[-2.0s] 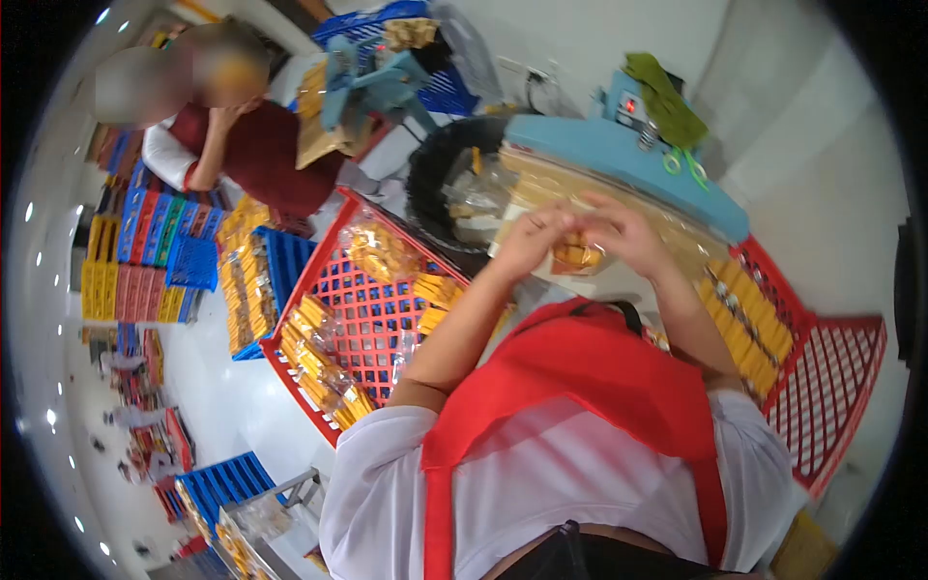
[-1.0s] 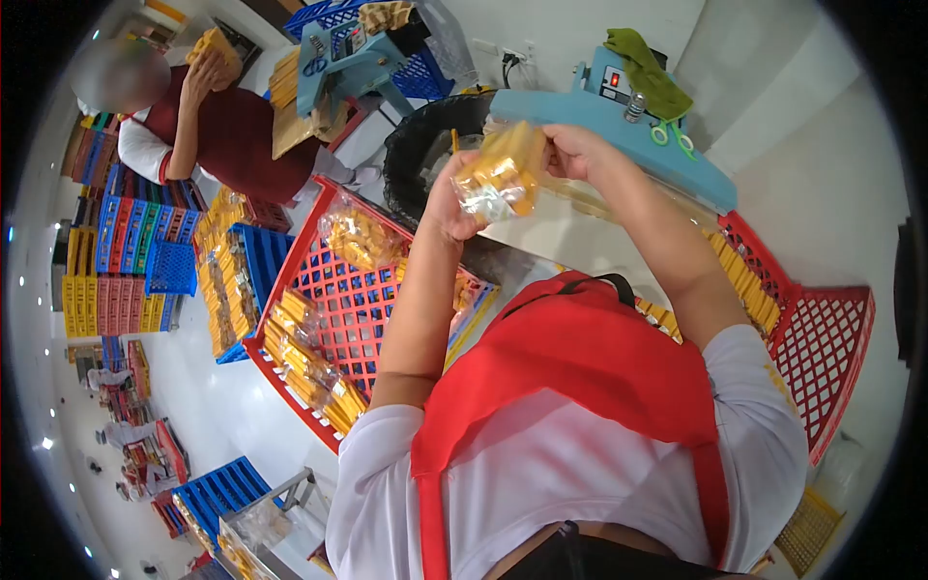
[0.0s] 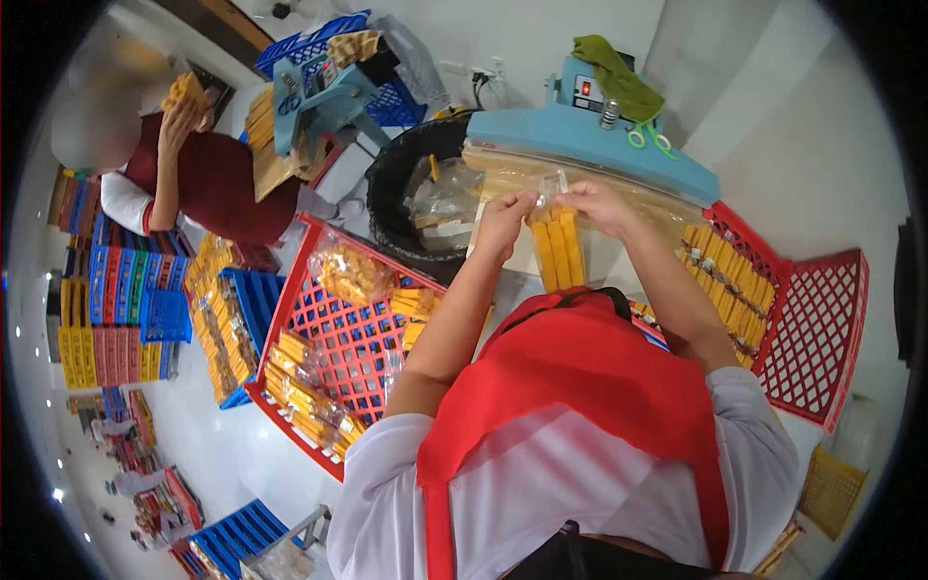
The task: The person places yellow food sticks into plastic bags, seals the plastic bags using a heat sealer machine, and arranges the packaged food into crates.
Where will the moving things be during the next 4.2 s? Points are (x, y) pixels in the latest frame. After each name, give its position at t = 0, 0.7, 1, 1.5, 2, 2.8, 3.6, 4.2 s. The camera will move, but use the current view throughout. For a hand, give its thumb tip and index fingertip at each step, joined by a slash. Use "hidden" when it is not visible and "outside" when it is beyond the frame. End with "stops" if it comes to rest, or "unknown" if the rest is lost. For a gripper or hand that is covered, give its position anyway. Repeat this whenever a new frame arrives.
clear bag of yellow sticks: (557, 244) (587, 254) (533, 202) (501, 191) (486, 191) (490, 178) stops
clear bag of yellow sticks: (413, 303) (413, 303) (413, 303) (413, 303) (413, 303) (396, 296) (370, 171) (363, 168)
left hand: (535, 196)/(540, 199) (587, 225)/(574, 202) (538, 176)/(529, 162) (493, 211)/(481, 195) (479, 219)/(462, 202) (403, 304)/(404, 300) (312, 184)/(279, 154) (397, 207)/(303, 165)
right hand: (557, 195)/(557, 203) (603, 204)/(601, 212) (559, 174)/(556, 177) (514, 183)/(520, 175) (507, 182)/(510, 175) (535, 242)/(533, 242) (415, 166)/(380, 179) (489, 162)/(455, 183)

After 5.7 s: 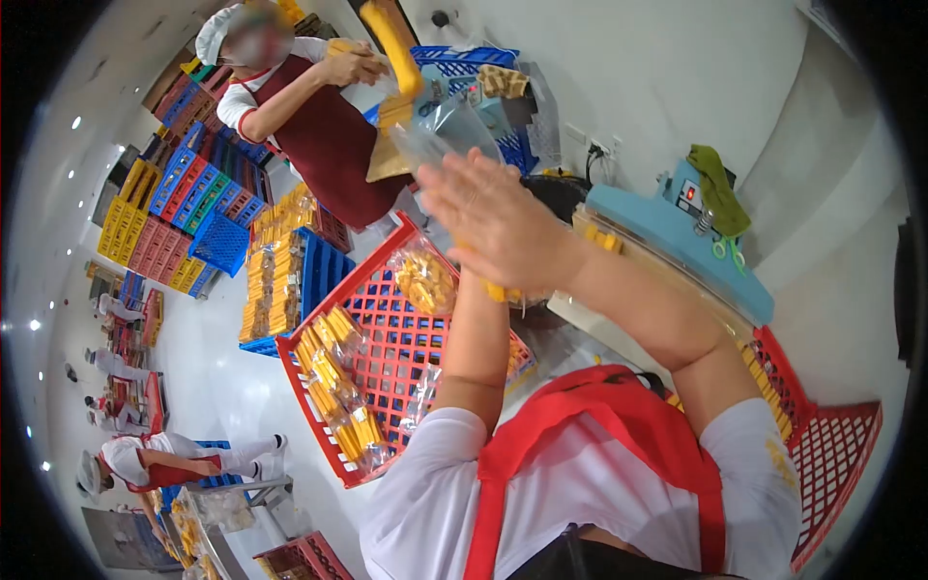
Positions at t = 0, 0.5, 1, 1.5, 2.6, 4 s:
clear bag of yellow sticks: (471, 203) (356, 294) (360, 307) (427, 413) outside outside
left hand: (454, 180)/(484, 142) (335, 284)/(341, 248) (341, 300)/(346, 263) (377, 386)/(385, 341) outside outside
right hand: (458, 249)/(433, 199) (447, 152)/(423, 176) (456, 156)/(434, 178) (424, 321)/(390, 294) outside outside

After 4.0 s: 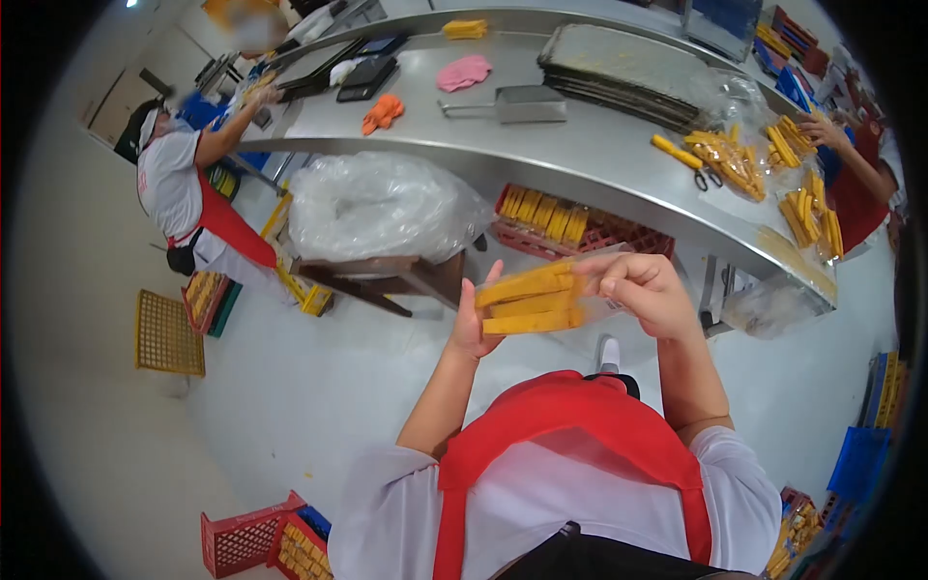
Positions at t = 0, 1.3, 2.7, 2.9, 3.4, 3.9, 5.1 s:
clear bag of yellow sticks: (534, 297) (604, 176) (353, 385) (333, 420) (308, 465) (277, 458) (218, 447)
left hand: (463, 278)/(506, 266) (589, 191)/(595, 166) (343, 433)/(346, 397) (331, 461)/(327, 431) (316, 491)/(307, 467) (284, 484)/(272, 460) (214, 458)/(212, 439)
right hand: (614, 279)/(607, 288) (878, 297)/(881, 288) (709, 266)/(687, 246) (628, 299)/(590, 287) (387, 279)/(355, 277) (291, 203)/(274, 205) (193, 328)/(193, 322)

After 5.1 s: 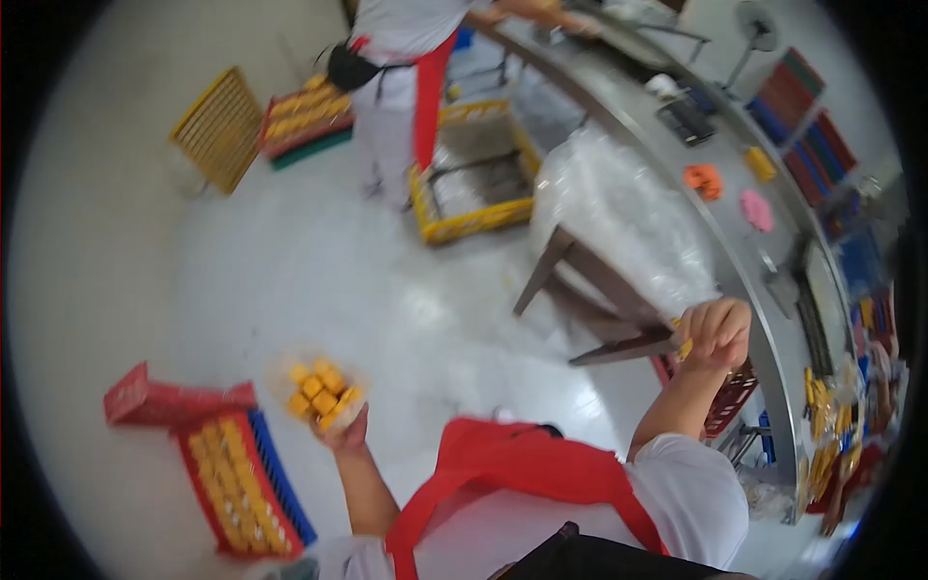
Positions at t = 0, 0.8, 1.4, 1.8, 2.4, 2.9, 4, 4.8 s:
clear bag of yellow sticks: (320, 394) (173, 314) (131, 264) (121, 247) (169, 104) (229, 51) outside outside
left hand: (303, 409)/(312, 374) (166, 330)/(175, 305) (127, 282)/(134, 262) (117, 256)/(121, 248) (165, 110)/(173, 102) (218, 58)/(227, 54) outside outside
right hand: (733, 364)/(722, 346) (377, 260)/(381, 257) (315, 239)/(319, 241) (264, 162)/(265, 164) (241, 47)/(242, 49) (261, 15)/(266, 14) (333, 22)/(338, 21) outside

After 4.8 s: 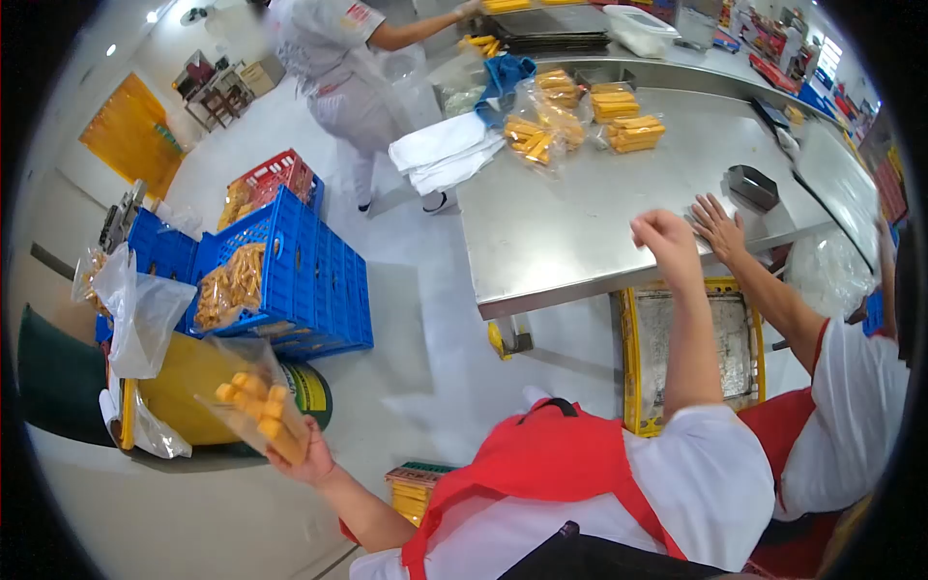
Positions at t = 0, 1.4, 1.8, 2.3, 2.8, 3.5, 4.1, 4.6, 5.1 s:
clear bag of yellow sticks: (258, 406) (259, 183) (283, 157) (337, 92) (363, 132) (420, 287) (488, 454) (613, 461) (720, 543)
single yellow food stick: hidden hidden (469, 11) (375, 49) (361, 137) (359, 327) hidden hidden hidden
left hand: (267, 453)/(263, 417) (240, 198)/(252, 188) (262, 166)/(278, 158) (312, 96)/(332, 89) (344, 112)/(373, 113) (418, 233)/(467, 254) (529, 422)/(562, 444) (621, 416)/(635, 427) (738, 503)/(727, 513)
right hand: (630, 230)/(629, 232) (455, 41)/(462, 43) (472, 14)/(480, 16) (376, 50)/(381, 37) (360, 158)/(364, 136) (344, 378)/(349, 369) (426, 494)/(452, 497) (586, 537)/(620, 525) outside

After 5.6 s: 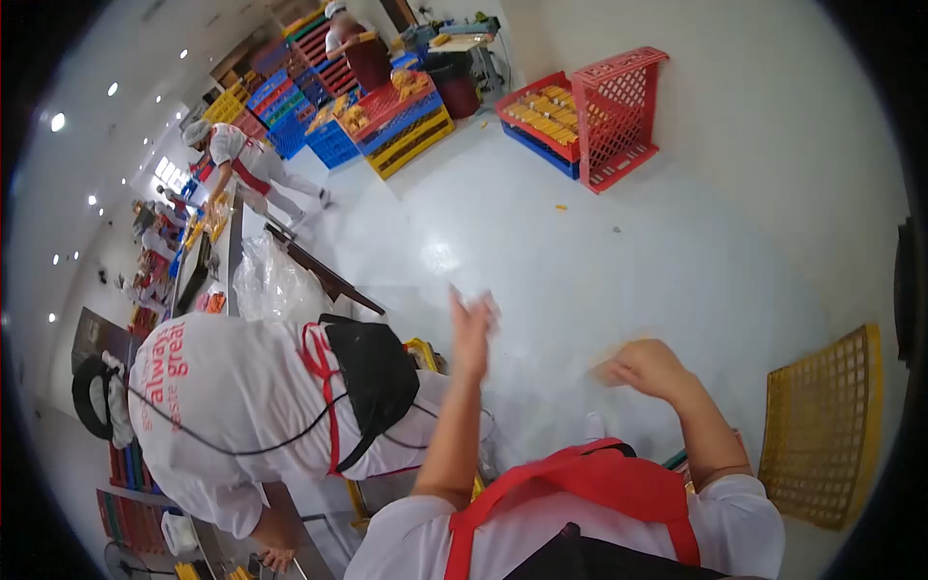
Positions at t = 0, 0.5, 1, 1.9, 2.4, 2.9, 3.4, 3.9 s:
clear bag of yellow sticks: (609, 370) (575, 180) (519, 91) (435, 44) (433, 23) (422, 20) (423, 17) (428, 13)
left hand: (480, 313)/(454, 300) (342, 58)/(313, 44) (426, 44)/(414, 25) (379, 17)/(371, 7) (441, 31)/(428, 24) (419, 17)/(414, 15) (417, 13)/(421, 14) (418, 8)/(425, 8)
right hand: (612, 369)/(621, 372) (583, 161)/(591, 167) (521, 83)/(527, 87) (440, 38)/(444, 39) (431, 17)/(432, 17) (434, 20)/(427, 24) (431, 15)/(430, 18) (439, 13)/(431, 17)

